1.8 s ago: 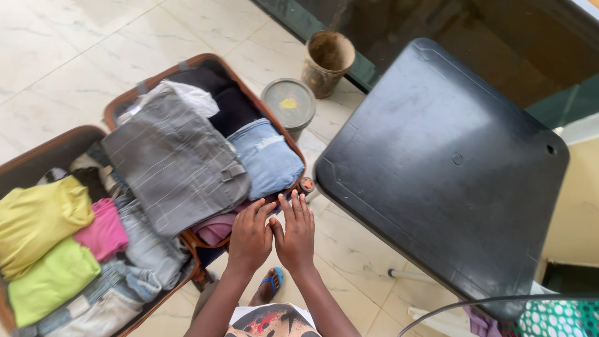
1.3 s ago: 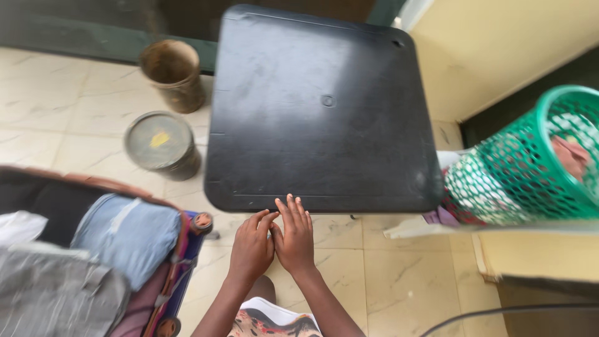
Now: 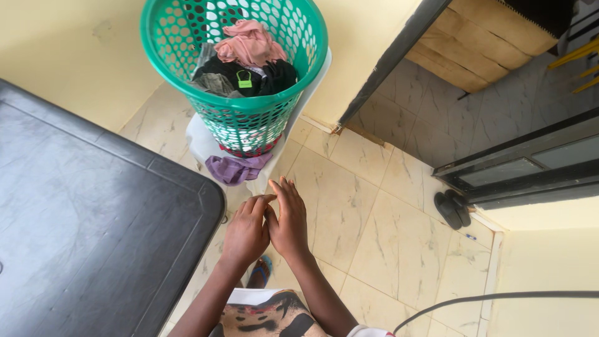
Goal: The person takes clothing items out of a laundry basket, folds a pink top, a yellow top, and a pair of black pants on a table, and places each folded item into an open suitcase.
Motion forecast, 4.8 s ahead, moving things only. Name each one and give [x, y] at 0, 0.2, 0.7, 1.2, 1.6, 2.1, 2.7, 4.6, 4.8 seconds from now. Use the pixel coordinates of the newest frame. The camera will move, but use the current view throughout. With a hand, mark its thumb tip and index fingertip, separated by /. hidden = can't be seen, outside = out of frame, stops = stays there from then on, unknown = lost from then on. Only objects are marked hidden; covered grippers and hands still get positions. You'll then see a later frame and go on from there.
black denim pants with white waistband: [234, 75] [234, 75] [234, 75] [234, 75] [239, 78] [253, 84] [274, 6] [65, 302] [65, 313]
left hand: [266, 218]/[271, 197] [275, 189]/[283, 170] [295, 110]/[304, 96] [273, 101]/[265, 96] [260, 107]/[246, 107] [268, 94]/[250, 90] [300, 57]/[261, 13] outside outside
right hand: [269, 207]/[272, 182] [278, 182]/[283, 159] [300, 109]/[302, 85] [276, 95]/[275, 90] [246, 94]/[250, 84] [260, 79]/[275, 64] [283, 34]/[284, 24] [165, 238]/[132, 231] [137, 306]/[120, 282]

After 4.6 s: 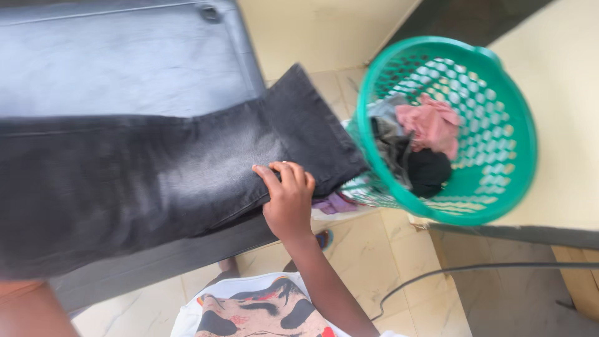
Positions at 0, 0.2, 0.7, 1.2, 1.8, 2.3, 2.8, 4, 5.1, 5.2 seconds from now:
black denim pants with white waistband: [159, 183] [144, 189] [186, 173] [173, 177] [169, 180] [143, 191] [72, 157] [128, 171] [124, 163] [139, 172]
left hand: [23, 258]/outside [74, 249]/[41, 222] [136, 214]/[128, 217] [103, 221]/[91, 189] [50, 202]/[52, 208] [89, 194]/[77, 170] [48, 201]/[36, 174] [154, 203]/[163, 193] [78, 131]/[90, 105] [95, 136]/[115, 128]
right hand: [272, 195]/[257, 169] [198, 230]/[200, 199] [154, 214]/[160, 205] [120, 231]/[123, 228] [189, 180]/[210, 151] [94, 203]/[86, 191] [180, 148]/[183, 138] [141, 136]/[139, 130] [115, 149]/[118, 146] [130, 153]/[134, 150]

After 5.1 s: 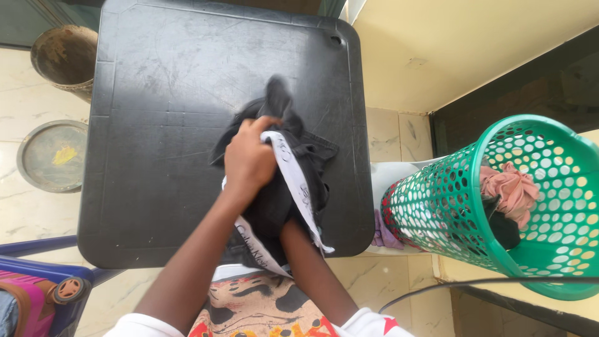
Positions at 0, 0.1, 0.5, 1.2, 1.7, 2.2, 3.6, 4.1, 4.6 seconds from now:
black denim pants with white waistband: [278, 178] [278, 186] [270, 192] [303, 187] [271, 160] [273, 163] [291, 149] [286, 188] [251, 199]
left hand: [264, 146]/[274, 125] [259, 148]/[271, 143] [249, 142]/[251, 137] [171, 171]/[168, 178] [208, 158]/[205, 168] [245, 174]/[253, 191] [255, 156]/[260, 140] [262, 234]/[306, 215] [185, 149]/[186, 142]
right hand: [262, 160]/[259, 155] [268, 165]/[266, 161] [255, 161]/[254, 156] [490, 160]/[461, 148] [303, 174]/[317, 141] [254, 177]/[254, 176] [262, 148]/[257, 143] [279, 126]/[267, 125] [289, 120]/[281, 123]

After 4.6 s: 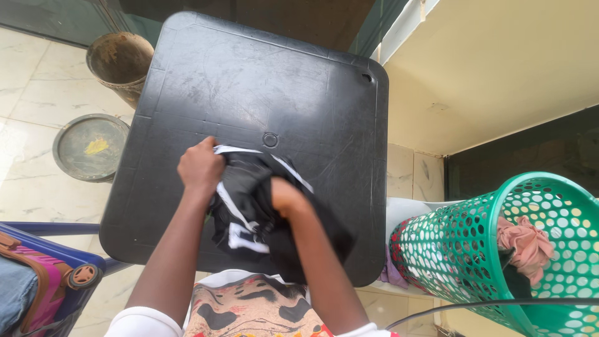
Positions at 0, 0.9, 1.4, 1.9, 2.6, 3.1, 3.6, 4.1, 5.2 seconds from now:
black denim pants with white waistband: [267, 211] [283, 195] [284, 183] [302, 225] [296, 230] [316, 203] [282, 208] [267, 203] [259, 189]
left hand: [211, 152]/[213, 146] [240, 172]/[249, 166] [218, 168]/[223, 134] [261, 162]/[272, 155] [286, 199]/[280, 194] [216, 185]/[217, 186] [187, 191]/[182, 202] [144, 184]/[157, 191] [151, 226]/[146, 227]
right hand: [315, 141]/[306, 142] [329, 182]/[334, 156] [333, 167]/[333, 153] [294, 190]/[302, 170] [296, 174]/[290, 166] [387, 146]/[383, 145] [341, 200]/[356, 195] [354, 260]/[361, 267] [365, 222]/[371, 217]

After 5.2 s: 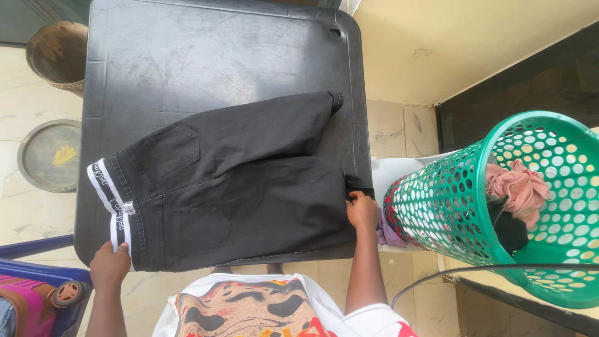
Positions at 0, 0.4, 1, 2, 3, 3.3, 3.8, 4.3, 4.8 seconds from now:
black denim pants with white waistband: [229, 187] [226, 184] [225, 184] [234, 177] [239, 184] [246, 187] [248, 180] [250, 169] [249, 173]
left hand: [124, 245]/[120, 247] [118, 243]/[115, 245] [114, 243]/[109, 251] [126, 245]/[125, 247] [128, 240]/[128, 244] [127, 240]/[125, 243] [180, 148]/[163, 126] [175, 131]/[168, 127] [240, 195]/[237, 176]
right hand: [348, 202]/[354, 195] [338, 218]/[340, 213] [359, 184]/[358, 199] [360, 62]/[357, 74] [350, 118]/[348, 121] [377, 128]/[381, 136] [367, 136]/[377, 127] [347, 129]/[360, 132] [373, 177]/[379, 177]

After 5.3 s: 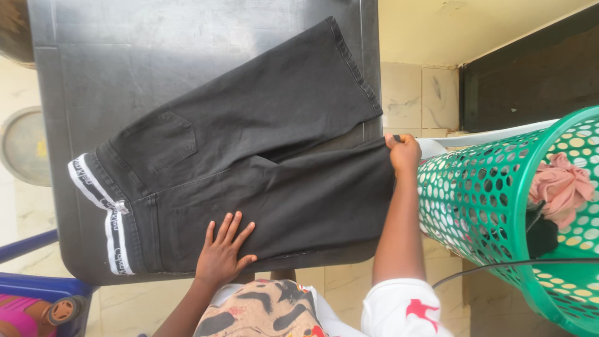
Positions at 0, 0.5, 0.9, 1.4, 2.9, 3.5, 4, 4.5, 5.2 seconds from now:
black denim pants with white waistband: [243, 168] [245, 172] [238, 168] [243, 179] [232, 139] [264, 144] [288, 150] [367, 76] [216, 172]
left hand: [258, 259]/[252, 224] [237, 278]/[239, 232] [164, 267]/[177, 233] [115, 282]/[123, 262] [212, 100]/[205, 88] [267, 68]/[259, 63] [330, 47]/[323, 51] outside [97, 251]/[125, 239]
right hand: [385, 138]/[391, 144] [394, 169]/[411, 163] [374, 224]/[391, 229] [446, 168]/[450, 162] [343, 115]/[348, 111] [339, 121]/[353, 123] [375, 131]/[372, 128] [507, 59]/[537, 53] [213, 295]/[204, 279]

